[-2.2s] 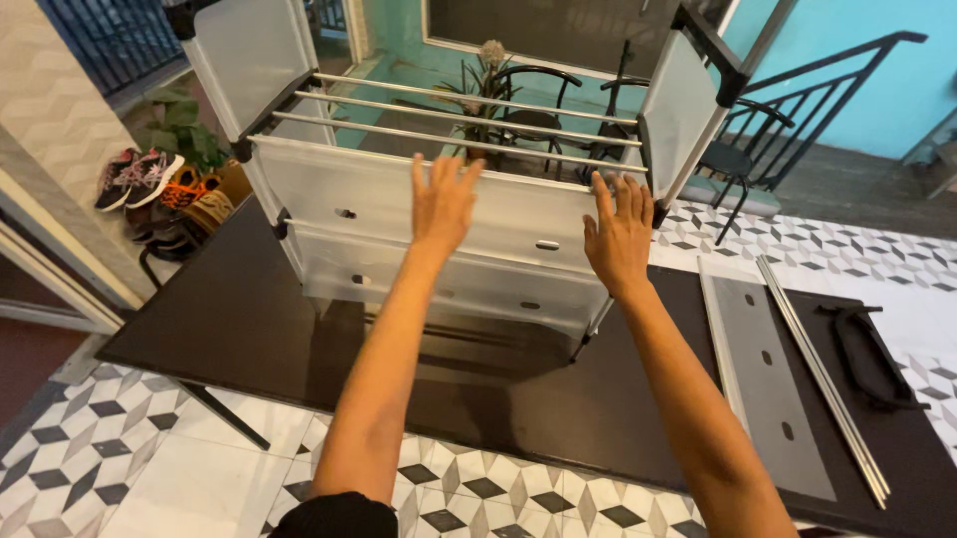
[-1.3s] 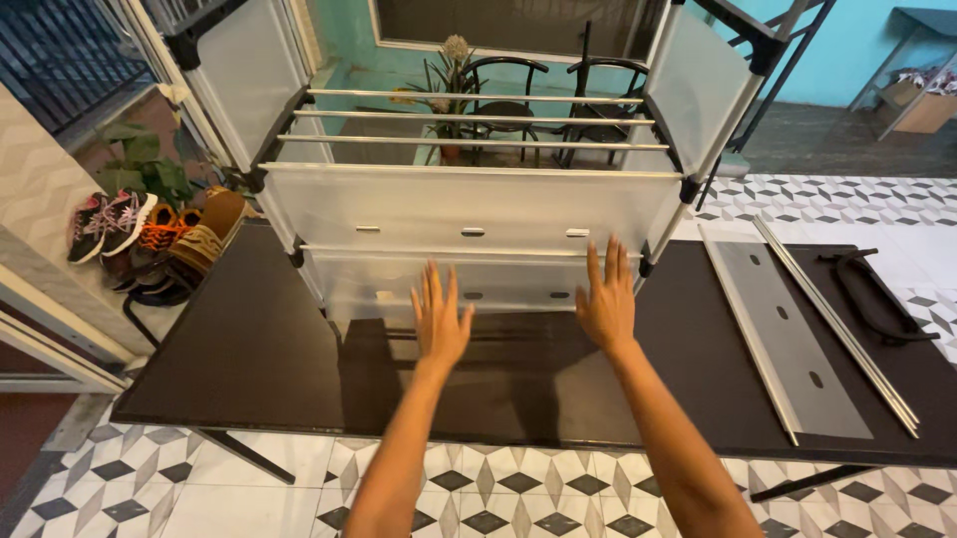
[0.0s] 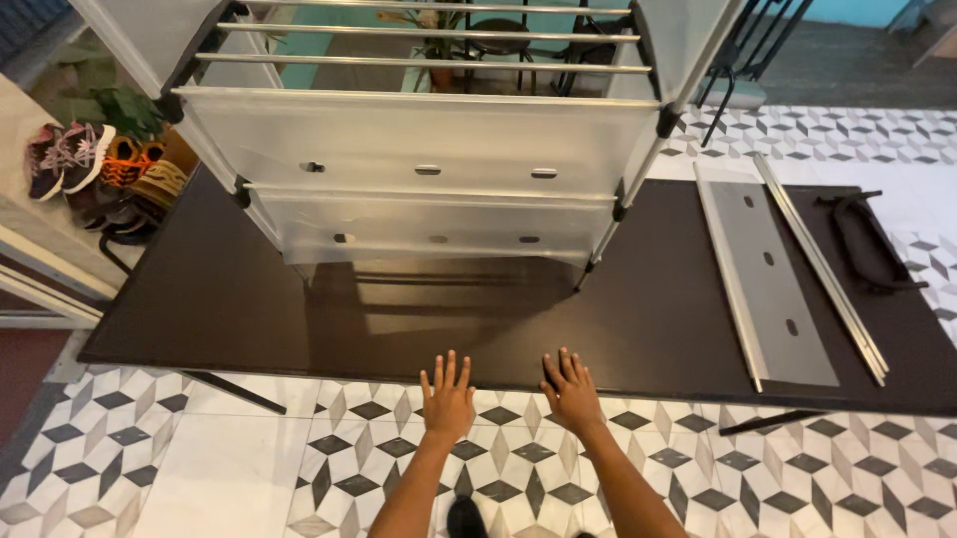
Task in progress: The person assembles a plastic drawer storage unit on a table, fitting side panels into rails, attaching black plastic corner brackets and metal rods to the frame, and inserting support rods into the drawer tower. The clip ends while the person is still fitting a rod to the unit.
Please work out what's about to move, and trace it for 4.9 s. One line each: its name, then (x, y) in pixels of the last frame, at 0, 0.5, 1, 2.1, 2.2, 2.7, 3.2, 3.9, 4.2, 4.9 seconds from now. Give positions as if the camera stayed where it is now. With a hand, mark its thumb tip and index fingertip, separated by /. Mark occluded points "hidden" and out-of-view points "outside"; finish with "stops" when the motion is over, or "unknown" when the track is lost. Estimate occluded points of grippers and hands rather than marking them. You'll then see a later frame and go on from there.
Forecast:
single silver metal rod: (824, 265) (824, 265) (824, 265) (824, 265) (824, 265) (824, 265) (824, 265) (824, 265) (807, 259) (796, 254)
pair of silver metal rods: (818, 269) (818, 269) (818, 269) (818, 269) (818, 269) (818, 269) (818, 269) (818, 269) (802, 261) (796, 255)
left hand: (473, 389)/(465, 357) (514, 412)/(492, 381) (619, 442)/(604, 404) (683, 357)/(678, 333) (685, 355)/(679, 331) (710, 349)/(700, 324) (753, 346)/(734, 327) (764, 344)/(745, 320) (812, 350)/(804, 315) (813, 366)/(802, 331)
right hand: (542, 383)/(546, 353) (579, 412)/(573, 378) (639, 430)/(634, 396) (695, 357)/(693, 336) (698, 355)/(695, 334) (726, 341)/(722, 321) (778, 334)/(777, 312) (793, 331)/(785, 314) (860, 318)/(866, 306) (858, 337)/(869, 321)

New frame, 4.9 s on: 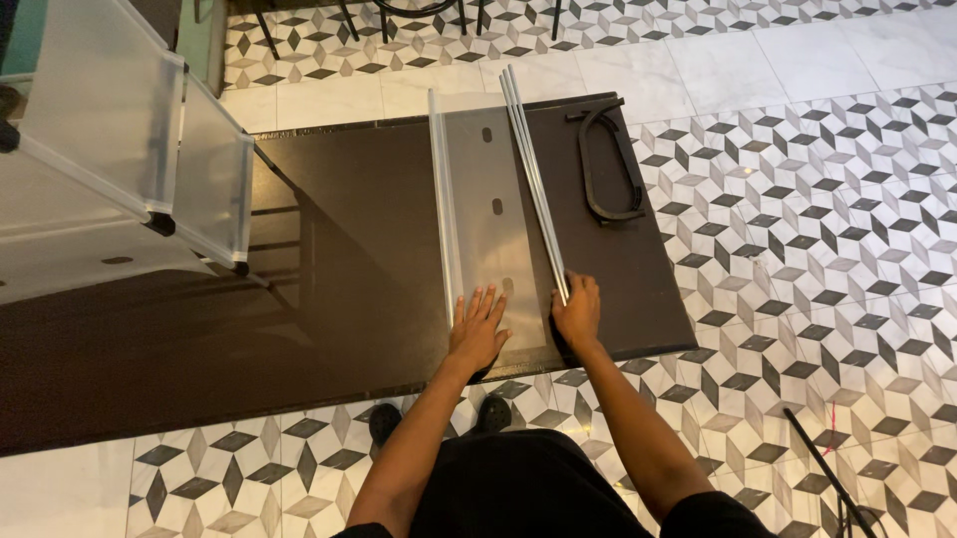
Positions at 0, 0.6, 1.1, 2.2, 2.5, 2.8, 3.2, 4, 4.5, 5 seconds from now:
single silver metal rod: (541, 187) (530, 189) (510, 197) (517, 184) (473, 172) (368, 200) (298, 285) outside outside outside
pair of silver metal rods: (535, 190) (521, 197) (481, 204) (463, 218) stops
left hand: (510, 332)/(504, 294) (510, 331)/(502, 293) (495, 314)/(490, 286) (491, 332)/(478, 300) (470, 312)/(447, 280) (423, 320)/(398, 290) (368, 421)/(361, 398) outside outside outside
right hand: (556, 291)/(568, 270) (548, 295)/(557, 279) (513, 315)/(518, 284) (530, 290)/(527, 288) (501, 295)/(497, 300) (452, 335)/(452, 337) (412, 424)/(412, 424) outside outside outside/(50, 537)

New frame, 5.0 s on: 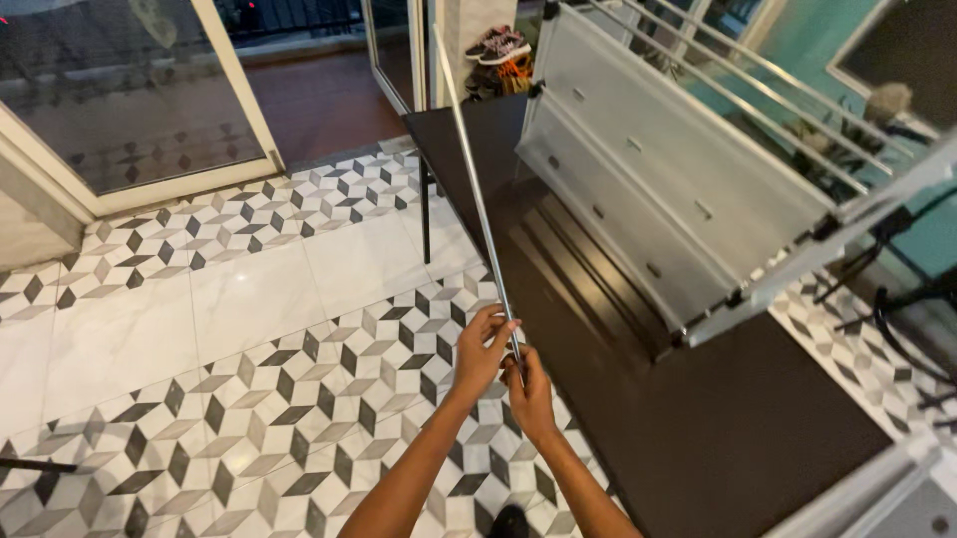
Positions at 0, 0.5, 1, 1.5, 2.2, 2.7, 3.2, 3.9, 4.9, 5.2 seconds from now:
single silver metal rod: (478, 202) (526, 172) (554, 146) (572, 81) (456, 19) (520, 33) (573, 42) (639, 55) (728, 61) (751, 55)
left hand: (514, 323)/(507, 309) (548, 290)/(540, 272) (554, 214)/(550, 203) (566, 110)/(573, 97) (480, 45)/(468, 12) (454, 47)/(453, 33) (506, 44)/(506, 28) (522, 40)/(525, 23) outside outside
right hand: (510, 362)/(510, 347) (545, 316)/(539, 308) (550, 246)/(548, 239) (560, 169)/(554, 163) (535, 63)/(536, 49) (553, 36)/(556, 24) (581, 54)/(584, 41) (617, 64)/(622, 55) (674, 28)/(675, 16) (693, 15)/(700, 11)

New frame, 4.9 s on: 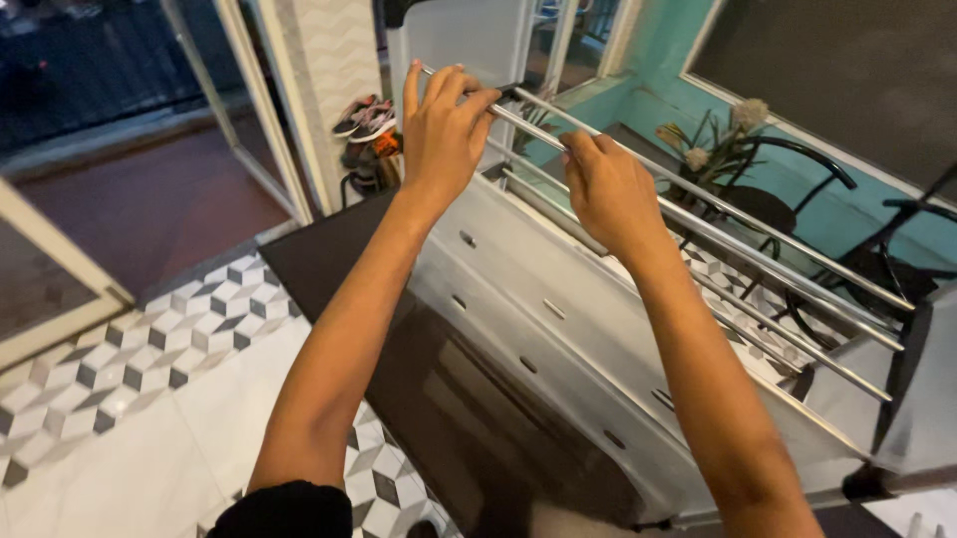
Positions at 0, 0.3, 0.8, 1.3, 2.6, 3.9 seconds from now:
single silver metal rod: (650, 202) (677, 186) (677, 134) (712, 109) (760, 85) (731, 90)
left hand: (490, 111)/(496, 95) (530, 86)/(540, 67) (567, 38)/(579, 11) (553, 19)/outside (549, 11)/outside outside
right hand: (568, 160)/(566, 141) (589, 132)/(595, 121) (600, 65)/(609, 62) (632, 26)/(630, 1) outside (621, 12)/outside

